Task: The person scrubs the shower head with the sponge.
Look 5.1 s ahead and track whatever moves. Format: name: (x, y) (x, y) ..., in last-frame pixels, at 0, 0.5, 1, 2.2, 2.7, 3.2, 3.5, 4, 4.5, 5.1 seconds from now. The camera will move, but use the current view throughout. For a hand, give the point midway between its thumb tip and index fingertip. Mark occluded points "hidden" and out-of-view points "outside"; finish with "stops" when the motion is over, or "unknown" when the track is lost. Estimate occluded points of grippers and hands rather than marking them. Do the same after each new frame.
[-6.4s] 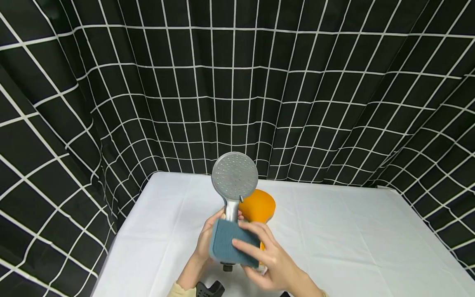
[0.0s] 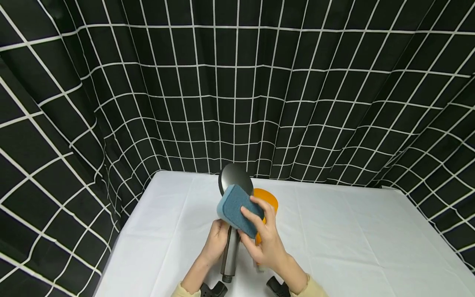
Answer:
blue sponge: (240, 211) (233, 247) (230, 254) (239, 226) (231, 265) (243, 217) (235, 271) (242, 220) (240, 235) (233, 267)
right hand: (244, 225) (242, 255) (240, 261) (247, 236) (241, 268) (249, 232) (246, 274) (249, 235) (250, 246) (247, 267)

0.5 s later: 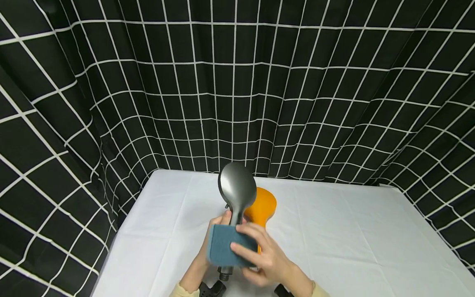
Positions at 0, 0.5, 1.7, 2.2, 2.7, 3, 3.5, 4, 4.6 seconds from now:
blue sponge: (232, 246) (229, 253) (237, 225) (229, 264) (241, 216) (234, 270) (241, 219) (239, 234) (232, 266)
right hand: (240, 254) (238, 260) (245, 235) (240, 267) (247, 231) (244, 273) (247, 234) (249, 245) (245, 266)

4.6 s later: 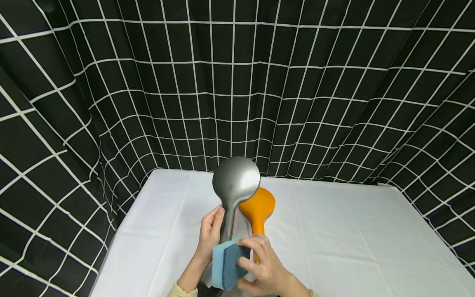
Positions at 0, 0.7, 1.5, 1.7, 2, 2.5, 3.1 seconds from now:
gray metallic shower head: (231, 204) (226, 203) (219, 200) (219, 201) (217, 205) (216, 212) hidden
blue sponge: (230, 264) (231, 257) (225, 275) (227, 279) (273, 224) (287, 225) hidden
left hand: (233, 211) (230, 212) (223, 204) (224, 204) (221, 207) (219, 213) unknown
right hand: (243, 264) (243, 259) (233, 283) (238, 286) (275, 229) (289, 228) unknown

